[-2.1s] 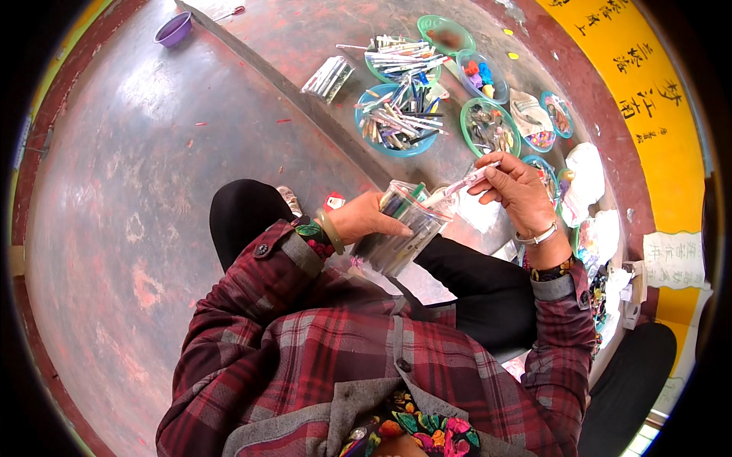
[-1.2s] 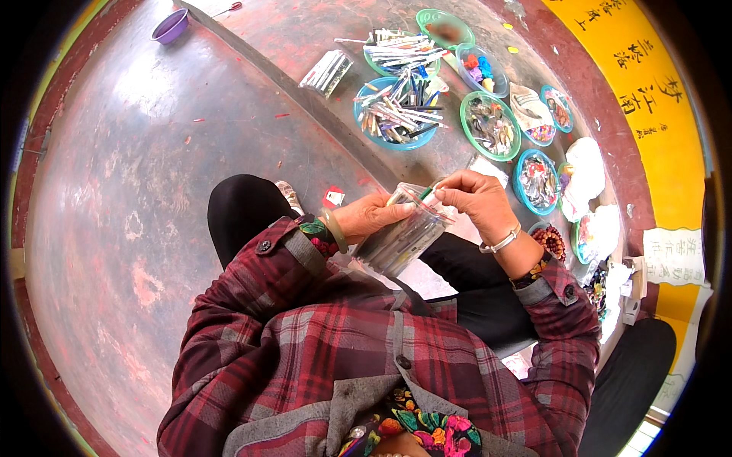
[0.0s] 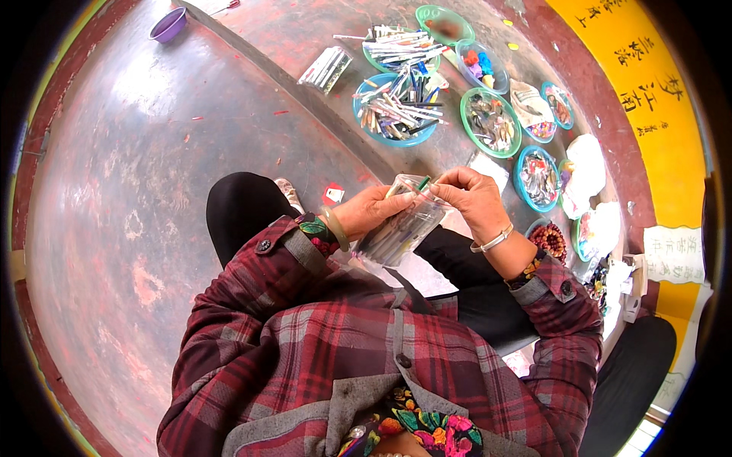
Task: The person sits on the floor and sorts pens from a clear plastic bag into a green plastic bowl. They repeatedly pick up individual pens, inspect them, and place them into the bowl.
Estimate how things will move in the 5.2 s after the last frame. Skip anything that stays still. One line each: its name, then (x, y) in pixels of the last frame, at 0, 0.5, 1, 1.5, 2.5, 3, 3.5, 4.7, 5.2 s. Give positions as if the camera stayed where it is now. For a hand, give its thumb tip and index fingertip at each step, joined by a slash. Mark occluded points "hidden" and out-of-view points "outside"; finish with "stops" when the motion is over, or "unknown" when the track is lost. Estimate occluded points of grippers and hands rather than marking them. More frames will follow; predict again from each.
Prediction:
clear plastic bag of pens: (401, 224) (396, 220) (393, 216) (389, 194) (380, 175) (377, 176) (384, 178) (401, 215) (399, 217)
black pen: (426, 105) (426, 105) (426, 105) (426, 105) (444, 107) (444, 125) (495, 126) (466, 162) (463, 164)
left hand: (411, 196)/(425, 198) (406, 188)/(420, 195) (402, 189)/(412, 195) (396, 194)/(397, 180) (387, 175)/(388, 160) (383, 172)/(384, 156) (386, 179)/(392, 162) (399, 193)/(410, 201) (401, 192)/(415, 196)
right hand: (434, 188)/(435, 187) (429, 197)/(427, 183) (421, 198)/(419, 191) (432, 156)/(427, 147) (457, 105)/(456, 108) (445, 99)/(441, 101) (523, 158)/(491, 115) (480, 138)/(487, 120) (474, 142)/(476, 124)

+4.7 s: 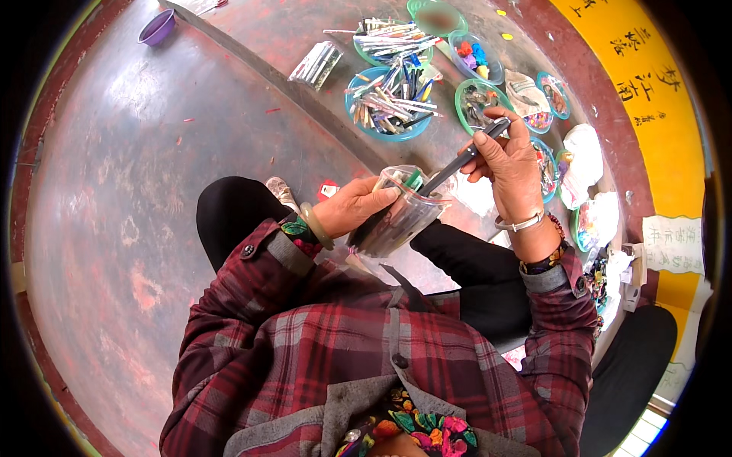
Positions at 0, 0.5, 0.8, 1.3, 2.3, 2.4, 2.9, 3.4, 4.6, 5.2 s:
clear plastic bag of pens: (397, 214) (396, 215) (394, 219) (395, 220) (393, 217) (392, 217) (392, 214) (391, 211) (359, 149) (352, 144)
black pen: (463, 158) (461, 160) (454, 165) (445, 173) (451, 172) (449, 171) (424, 185) hidden hidden hidden
left hand: (395, 191)/(406, 198) (396, 189)/(411, 193) (397, 189)/(413, 193) (397, 189)/(413, 192) (393, 183)/(408, 192) (391, 180)/(407, 193) (387, 176)/(404, 190) (383, 170)/(402, 186) (326, 142)/(348, 118) (356, 174)/(357, 139)
right hand: (478, 133)/(484, 113) (472, 137)/(473, 118) (470, 138)/(466, 121) (461, 142)/(456, 132) (455, 150)/(465, 143) (453, 150)/(461, 144) (435, 163)/(429, 163) (422, 181)/(420, 177) (366, 186)/(356, 151) (359, 182)/(354, 148)

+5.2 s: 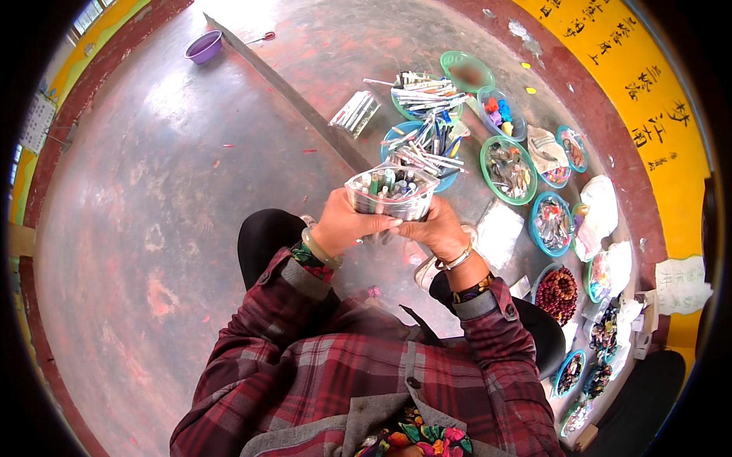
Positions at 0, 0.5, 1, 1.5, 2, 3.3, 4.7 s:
clear plastic bag of pens: (390, 197) (384, 194) (355, 176) (389, 196) (390, 196) (417, 245) (416, 259)
white pen: (445, 161) (445, 161) (445, 161) (445, 161) (478, 170) (456, 200) (423, 219)
left hand: (392, 223)/(395, 192) (389, 212)/(391, 191) (362, 189)/(359, 167) (396, 215)/(396, 194) (396, 209)/(399, 189) (417, 228)/(427, 226) (425, 268)/(429, 247)
right hand: (393, 230)/(391, 200) (386, 217)/(388, 193) (471, 192)/(471, 192) (462, 171)/(460, 175) (498, 180)/(490, 179) (507, 186)/(503, 172) (461, 179)/(462, 185)

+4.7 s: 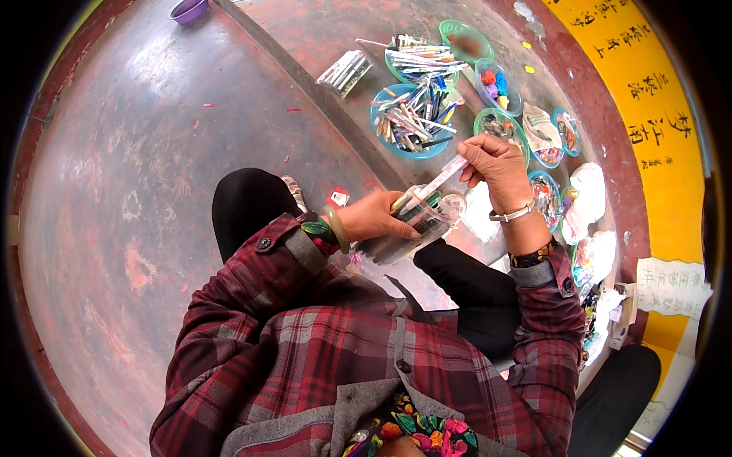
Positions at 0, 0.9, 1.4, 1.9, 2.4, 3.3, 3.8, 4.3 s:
clear plastic bag of pens: (405, 226) (399, 249) (397, 252) (395, 253) (398, 225) (402, 203) (398, 205) (396, 207)
white pen: (436, 183) (409, 214) hidden hidden hidden hidden hidden hidden
white and pale pink pen: (438, 126) (438, 126) (438, 126) (438, 126) (438, 126) (436, 132) (478, 133) (518, 147)
left hand: (415, 237)/(419, 214) (412, 252)/(421, 233) (413, 252)/(422, 235) (407, 252)/(415, 236) (407, 228)/(413, 207) (410, 204)/(411, 188) stops
right hand: (461, 145)/(460, 151) (424, 194)/(423, 193) (418, 203)/(419, 201) (404, 216)/(405, 216) (437, 162)/(432, 156) (417, 140)/(419, 137) (499, 147)/(484, 143) (515, 174)/(505, 168)

